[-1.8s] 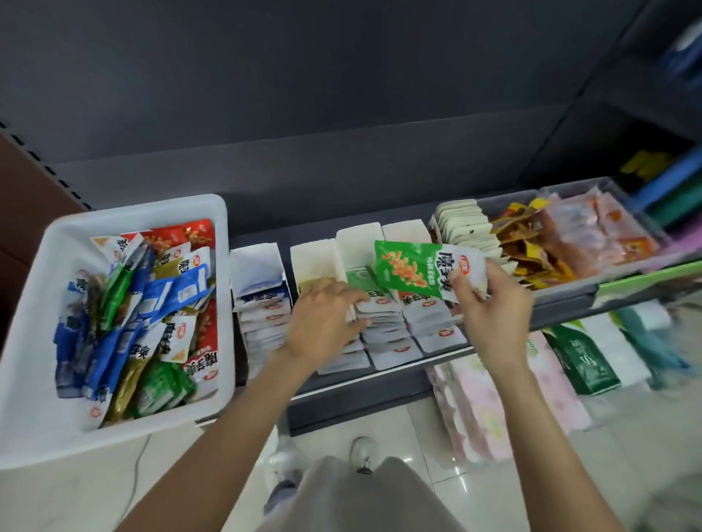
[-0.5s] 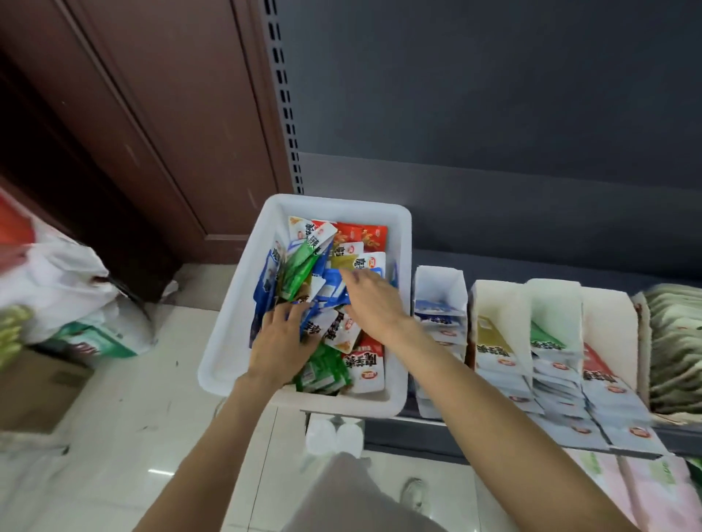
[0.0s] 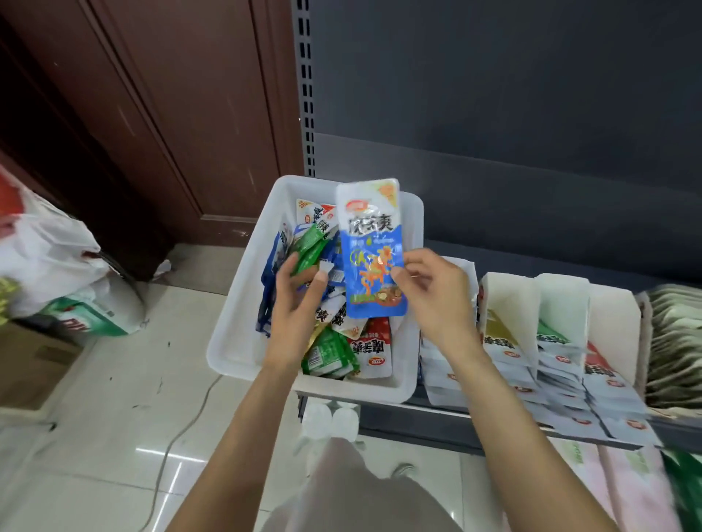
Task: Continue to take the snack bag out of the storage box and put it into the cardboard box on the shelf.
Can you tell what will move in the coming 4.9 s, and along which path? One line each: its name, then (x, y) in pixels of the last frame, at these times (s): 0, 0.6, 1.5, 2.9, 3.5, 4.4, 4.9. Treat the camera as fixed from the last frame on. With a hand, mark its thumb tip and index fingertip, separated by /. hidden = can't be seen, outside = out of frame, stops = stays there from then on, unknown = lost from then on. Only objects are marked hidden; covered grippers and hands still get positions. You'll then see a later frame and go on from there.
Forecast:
blue snack bag: (371, 249) (509, 249) (443, 300) (447, 297) hidden hidden hidden
blue snack bag: (343, 272) (343, 272) (343, 272) (336, 281) (386, 265) (449, 295) (449, 296)
left hand: (327, 271)/(306, 254) (472, 267)/(467, 254) (443, 325)/(436, 314) (310, 306)/(313, 289) (394, 279)/(392, 263) (434, 288)/(441, 283) (307, 292)/(299, 283)
right hand: (393, 268)/(391, 266) (549, 248)/(563, 235) (464, 318)/(448, 309) (354, 288)/(343, 288) (422, 299)/(425, 299) (477, 294)/(472, 293) (346, 275)/(329, 265)

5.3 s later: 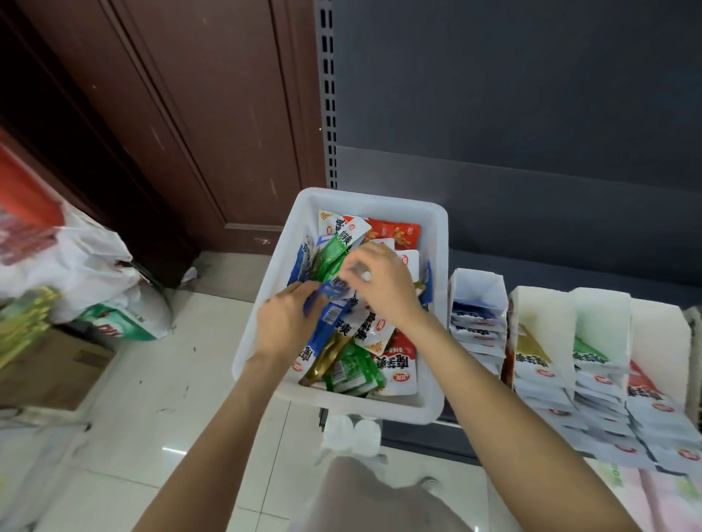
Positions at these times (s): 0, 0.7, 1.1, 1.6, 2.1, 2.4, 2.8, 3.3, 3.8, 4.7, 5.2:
blue snack bag: (335, 290) (530, 250) (489, 287) (486, 290) (482, 294) (482, 294) hidden hidden hidden hidden hidden
blue snack bag: (324, 327) (324, 327) (324, 327) (324, 327) (321, 315) (376, 266) (421, 260) (505, 272) (477, 303) (477, 294) hidden
blue snack bag: hidden hidden hidden hidden hidden hidden hidden (320, 321) (320, 321) (319, 311) (383, 266)
left hand: (321, 295)/(319, 290) (494, 248)/(504, 241) (466, 281)/(462, 279) (350, 313)/(340, 300) (324, 322)/(323, 311) (329, 281)/(319, 267) (407, 275)/(406, 267) (487, 273)/(478, 271) (481, 304)/(474, 294) (302, 317)/(304, 293) (341, 291)/(353, 270)
right hand: (342, 269)/(343, 268) (563, 244)/(570, 244) (518, 283)/(517, 283) (432, 281)/(418, 274) (337, 317)/(332, 312) (405, 288)/(403, 289) (438, 285)/(443, 272) (524, 270)/(523, 266) (494, 298)/(486, 296) (326, 319)/(317, 287) (403, 265)/(421, 243)

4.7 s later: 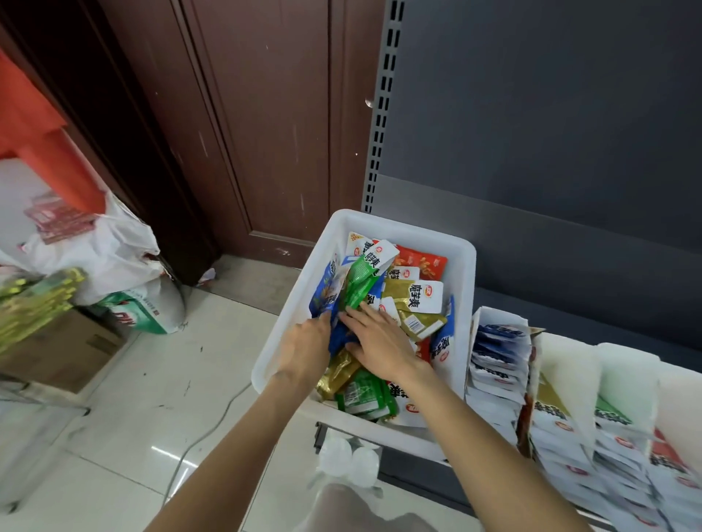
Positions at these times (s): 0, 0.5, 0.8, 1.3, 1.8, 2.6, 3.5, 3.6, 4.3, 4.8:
blue snack bag: (339, 329) (412, 294) (547, 298) (520, 319) (495, 339) (503, 336) stops
gold snack bag: (414, 295) (414, 295) (414, 295) (414, 295) (414, 295) (407, 297) (579, 349) (656, 383) (556, 386) (554, 402)
left hand: (323, 333)/(327, 309) (368, 313)/(384, 294) (495, 328)/(504, 316) (510, 365)/(512, 359) (505, 366)/(504, 356) (378, 338)/(376, 316) (507, 335)/(510, 314) (541, 358)/(548, 345) (519, 409)/(518, 398) (376, 357)/(373, 332)
right hand: (345, 338)/(340, 305) (433, 295)/(453, 277) (562, 301)/(585, 295) (541, 310)/(532, 300) (513, 333)/(502, 328) (416, 294)/(406, 284) (627, 368)/(626, 362) outside (560, 421)/(544, 389) (423, 327)/(415, 308)

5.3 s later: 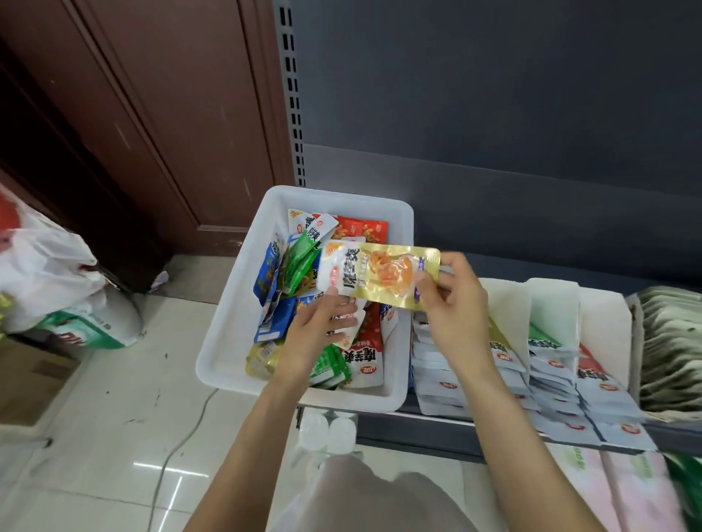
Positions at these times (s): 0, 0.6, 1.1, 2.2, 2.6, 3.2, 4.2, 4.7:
gold snack bag: (380, 274) (530, 297) (533, 332) (495, 338) (495, 338) hidden hidden hidden
gold snack bag: (345, 325) (345, 325) (345, 325) (339, 328) (373, 312) (475, 337) (498, 332) (498, 332)
left hand: (334, 289)/(351, 299) (513, 303)/(502, 302) (519, 328)/(529, 322) (315, 332)/(308, 304) (334, 307)/(324, 277) (465, 334)/(467, 329) (388, 306)/(384, 309) (323, 334)/(316, 305)
right hand: (416, 268)/(418, 266) (563, 306)/(606, 273) (568, 339)/(563, 333) (343, 309)/(350, 282) (403, 285)/(391, 276) (522, 327)/(512, 321) (477, 339)/(461, 323) (364, 304)/(362, 298)

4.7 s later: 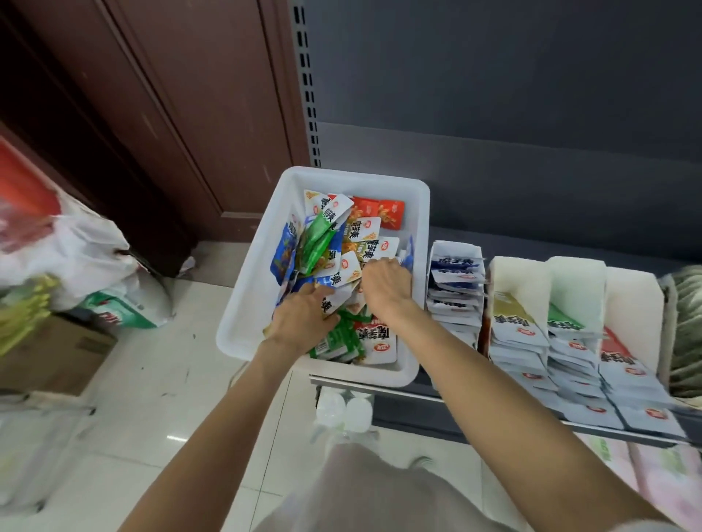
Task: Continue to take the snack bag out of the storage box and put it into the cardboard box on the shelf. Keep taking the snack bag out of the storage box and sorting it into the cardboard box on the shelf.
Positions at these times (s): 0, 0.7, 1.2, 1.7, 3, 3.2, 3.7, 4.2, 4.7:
gold snack bag: (362, 294) (457, 277) (564, 317) (514, 308) (514, 308) hidden hidden hidden hidden
gold snack bag: (312, 317) (312, 317) (312, 317) (312, 317) (351, 284) (407, 301) (672, 313) (509, 305) (514, 306)
left hand: (337, 312)/(331, 284) (409, 267)/(404, 237) (546, 309)/(555, 306) (494, 288)/(490, 279) (336, 260)/(339, 253) (395, 278)/(405, 270) (515, 305)/(528, 281) (500, 333)/(508, 333) (352, 293)/(347, 282)
right hand: (378, 283)/(376, 277) (510, 269)/(508, 258) (636, 336)/(625, 325) (554, 328)/(532, 315) (383, 254)/(391, 230) (425, 278)/(435, 236) outside (527, 303)/(506, 302) (399, 274)/(385, 269)

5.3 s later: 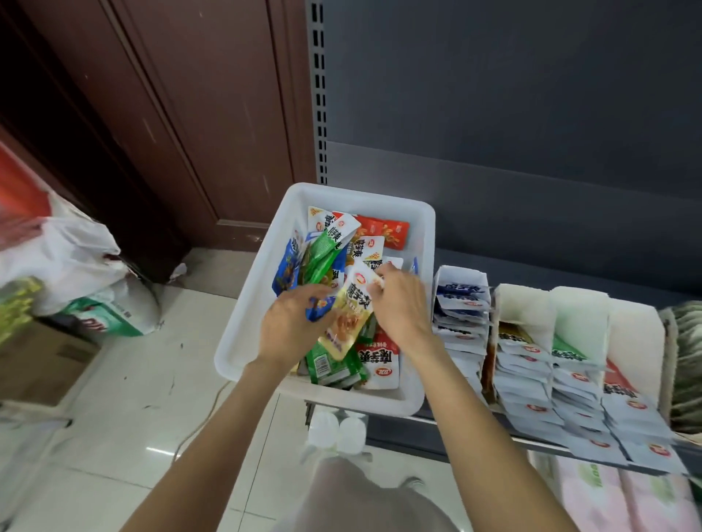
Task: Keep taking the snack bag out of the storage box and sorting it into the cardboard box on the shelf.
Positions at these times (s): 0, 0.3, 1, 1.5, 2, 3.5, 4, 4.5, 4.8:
gold snack bag: (349, 309) (428, 279) (548, 308) (535, 314) (523, 319) stops
green snack bag: (358, 324) (358, 324) (358, 324) (346, 323) (335, 322) outside (574, 343) (597, 352) (597, 352)
left hand: (338, 308)/(332, 290) (394, 297)/(398, 279) (515, 301)/(517, 296) (449, 294)/(443, 293) (318, 322)/(315, 298) (598, 346)/(602, 330) (540, 381)/(548, 378) (497, 319)/(493, 316) (328, 350)/(323, 327)
right hand: (371, 280)/(376, 268) (477, 266)/(474, 267) (582, 302)/(580, 296) (551, 298)/(520, 283) (354, 330)/(345, 302) outside (595, 328)/(581, 324) (643, 348)/(614, 330) (384, 332)/(367, 331)

